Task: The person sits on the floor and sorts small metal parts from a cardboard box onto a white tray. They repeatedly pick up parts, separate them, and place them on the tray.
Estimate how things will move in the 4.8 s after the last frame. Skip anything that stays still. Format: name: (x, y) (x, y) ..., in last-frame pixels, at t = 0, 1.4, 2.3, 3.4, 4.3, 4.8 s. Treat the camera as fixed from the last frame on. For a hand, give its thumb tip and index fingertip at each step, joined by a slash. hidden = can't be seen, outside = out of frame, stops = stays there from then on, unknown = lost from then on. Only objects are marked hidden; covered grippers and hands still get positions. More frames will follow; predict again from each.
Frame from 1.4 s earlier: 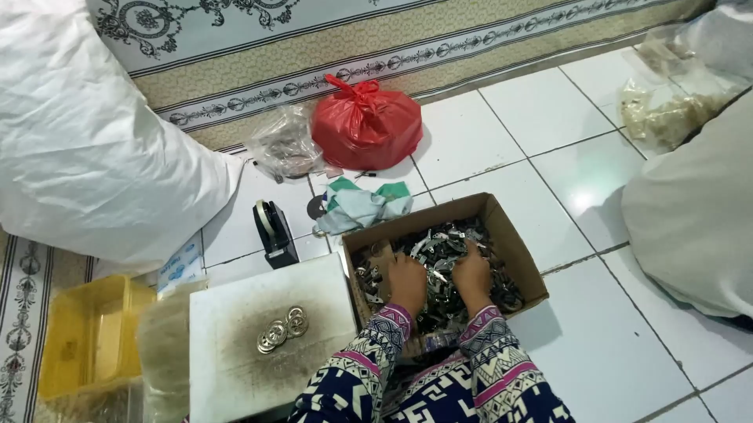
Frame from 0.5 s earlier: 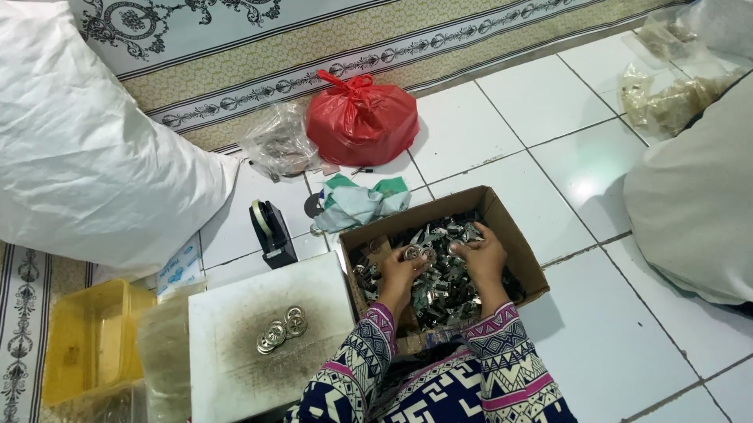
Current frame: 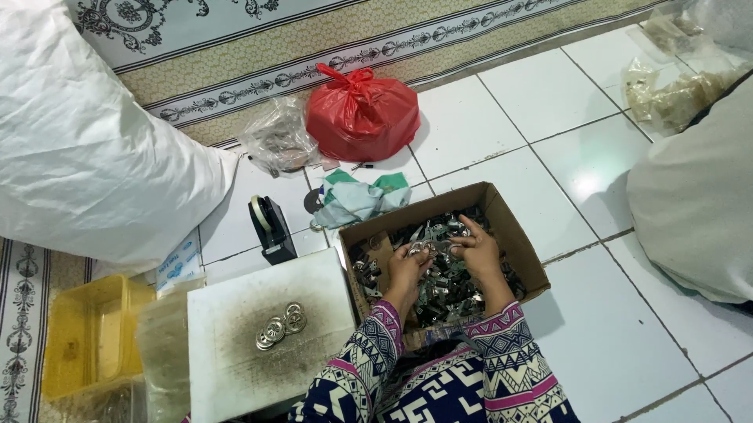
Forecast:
round silver metal disc: (418, 248) (336, 283) (276, 329) hidden hidden hidden
round silver metal disc: (446, 246) (360, 273) (293, 316) (281, 327) stops
left hand: (427, 249)/(418, 245) (341, 278)/(338, 266) (256, 328)/(252, 310) (415, 291)/(415, 279) (424, 293)/(415, 282) (420, 281)/(416, 275)
right hand: (450, 251)/(461, 216) (353, 280)/(363, 241) (291, 325)/(290, 281) (428, 290)/(423, 257) (437, 278)/(438, 238) (438, 270)/(433, 245)

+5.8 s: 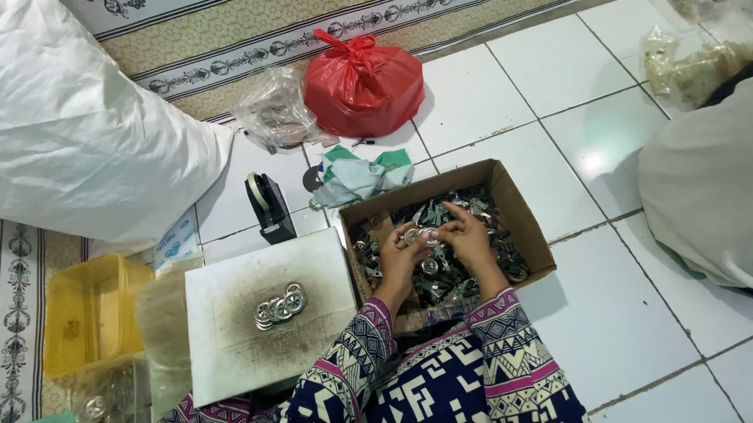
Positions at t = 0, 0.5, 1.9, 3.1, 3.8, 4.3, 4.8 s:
bunch of round silver metal discs: (418, 237) (399, 238) (323, 270) hidden (288, 290) stops
left hand: (427, 232)/(412, 223) (408, 237)/(388, 229) (306, 287)/(299, 271) (310, 273)/(307, 260) (431, 255)/(431, 246) (430, 246)/(429, 244) (430, 236)/(414, 226)
right hand: (432, 236)/(444, 203) (427, 264)/(429, 239) (328, 273)/(334, 240) (337, 289)/(329, 253) (454, 254)/(447, 231) (439, 250)/(440, 220) (435, 245)/(449, 212)

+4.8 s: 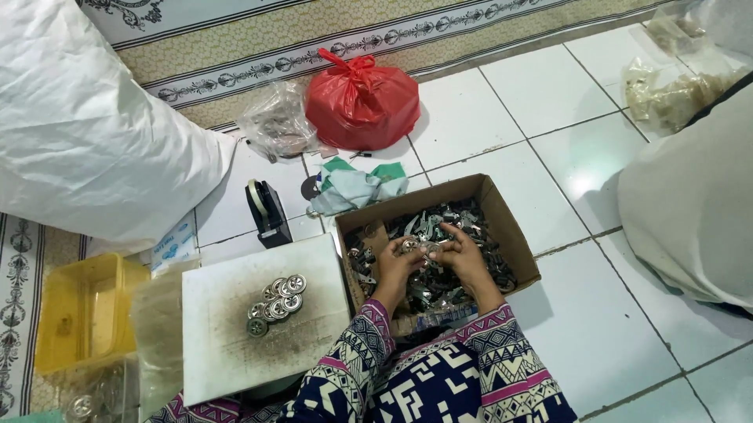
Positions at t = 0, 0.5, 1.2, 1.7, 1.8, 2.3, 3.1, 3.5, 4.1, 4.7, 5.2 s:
bunch of round silver metal discs: (420, 247) (431, 250) (431, 247) (341, 275) (313, 285) (273, 303) (279, 310) stops
left hand: (425, 247)/(409, 237) (424, 246)/(422, 239) (414, 249)/(415, 240) (327, 283)/(328, 268) (299, 291)/(299, 276) (244, 308)/(245, 295) (353, 266)/(355, 254) (420, 280)/(421, 273) (376, 286)/(369, 286) (382, 289)/(383, 278) (391, 259)/(390, 249)
right hand: (429, 256)/(443, 225) (437, 249)/(451, 221) (444, 244)/(461, 220) (351, 274)/(361, 231) (322, 285)/(331, 239) (295, 304)/(284, 269) (457, 244)/(469, 214) (456, 252)/(466, 221) (457, 243)/(470, 218) (436, 240)/(442, 215) (431, 247)/(434, 229)

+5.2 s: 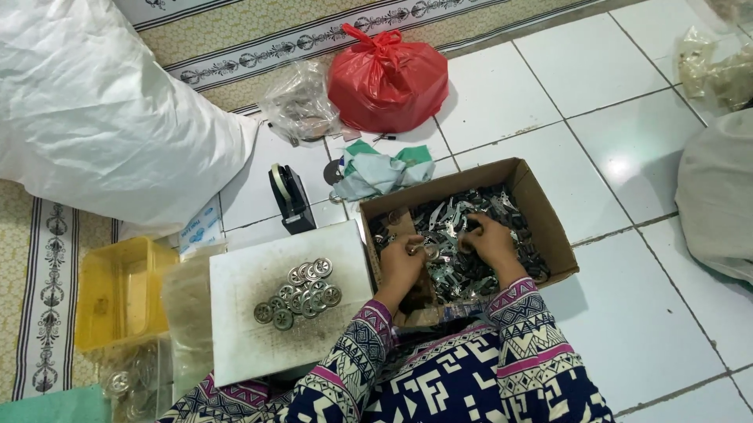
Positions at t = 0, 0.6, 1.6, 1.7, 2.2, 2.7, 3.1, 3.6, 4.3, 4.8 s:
bunch of round silver metal discs: (467, 239) (437, 236) (459, 221) (460, 219) (448, 220) (354, 246) (291, 286) (302, 295) stops
left hand: (422, 250)/(421, 240) (435, 233)/(431, 228) (421, 232)/(401, 224) (423, 235)/(407, 231) (438, 219)/(428, 217) (358, 257)/(343, 242) (285, 304)/(274, 287) (358, 271)/(360, 255) (477, 272)/(475, 261) (466, 266)/(462, 254)
right hand: (464, 238)/(467, 219) (442, 236)/(464, 198) (462, 220)/(484, 196) (460, 219)/(483, 195) (456, 220)/(474, 196) (365, 254)/(387, 210) (298, 306)/(295, 263) (367, 266)/(362, 225) (495, 240)/(506, 217) (478, 255)/(487, 217)

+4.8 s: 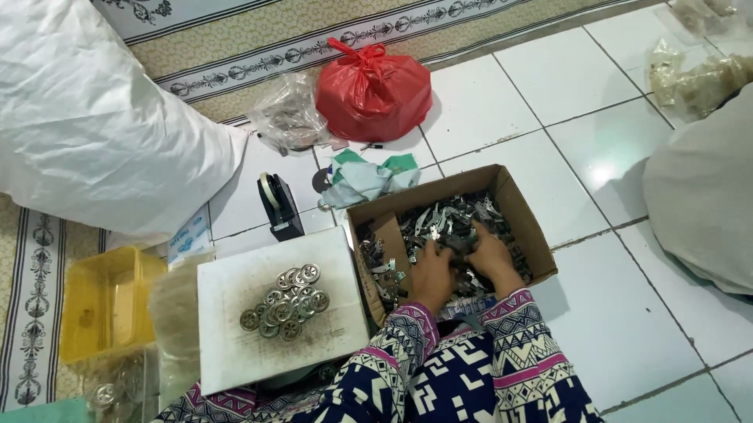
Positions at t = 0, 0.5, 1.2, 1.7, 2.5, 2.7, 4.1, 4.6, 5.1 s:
bunch of round silver metal discs: hidden hidden (463, 255) (468, 254) (445, 247) (443, 244) (426, 251) (425, 248) (347, 277)
round silver metal disc: hidden hidden hidden hidden hidden hidden hidden (447, 241) (364, 273)
left hand: (453, 272)/(449, 260) (448, 257)/(435, 256) (450, 265)/(435, 245) (442, 254)/(422, 231) (443, 245)/(441, 234) (440, 241)/(437, 231) (435, 246)/(435, 244) (427, 248)/(426, 237) (358, 280)/(350, 268)
right hand: (465, 261)/(473, 223) (498, 255)/(509, 237) (457, 263)/(478, 228) (472, 255)/(496, 215) (455, 250)/(484, 205) (450, 258)/(474, 207) (468, 246)/(479, 210) (447, 238)/(474, 212) (359, 273)/(368, 254)

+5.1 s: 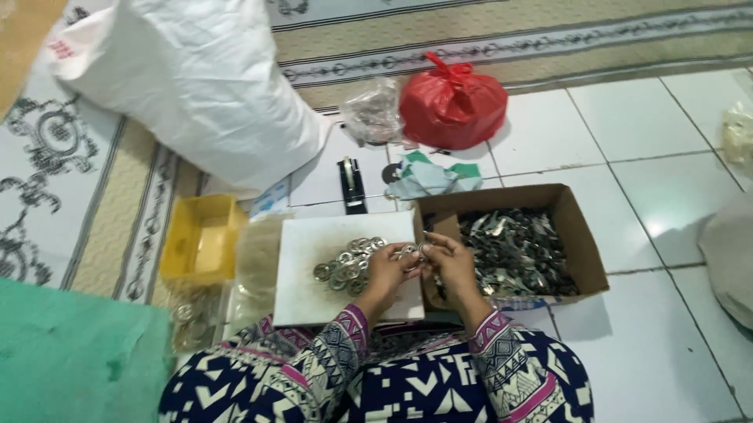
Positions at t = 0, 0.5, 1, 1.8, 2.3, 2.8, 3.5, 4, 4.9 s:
bunch of round silver metal discs: (405, 253) (359, 265) stops
round silver metal disc: (424, 250) (369, 261) hidden hidden hidden hidden hidden hidden hidden
small silver metal part: hidden hidden hidden hidden hidden hidden hidden (556, 265) (530, 251)
left hand: (418, 254)/(411, 243) (351, 278)/(350, 257) (333, 254)/(329, 245) (480, 265)/(487, 258) (488, 283)/(496, 270) (498, 242)/(496, 240) (495, 265)/(494, 258) (497, 256)/(472, 222) (504, 249)/(497, 247)
right hand: (420, 247)/(428, 235) (364, 265)/(373, 244) (366, 266)/(368, 241) (525, 267)/(529, 248) (518, 297)/(535, 242) (547, 253)/(573, 229) (526, 256)/(561, 224) (525, 272)/(531, 243) (524, 255)/(545, 232)

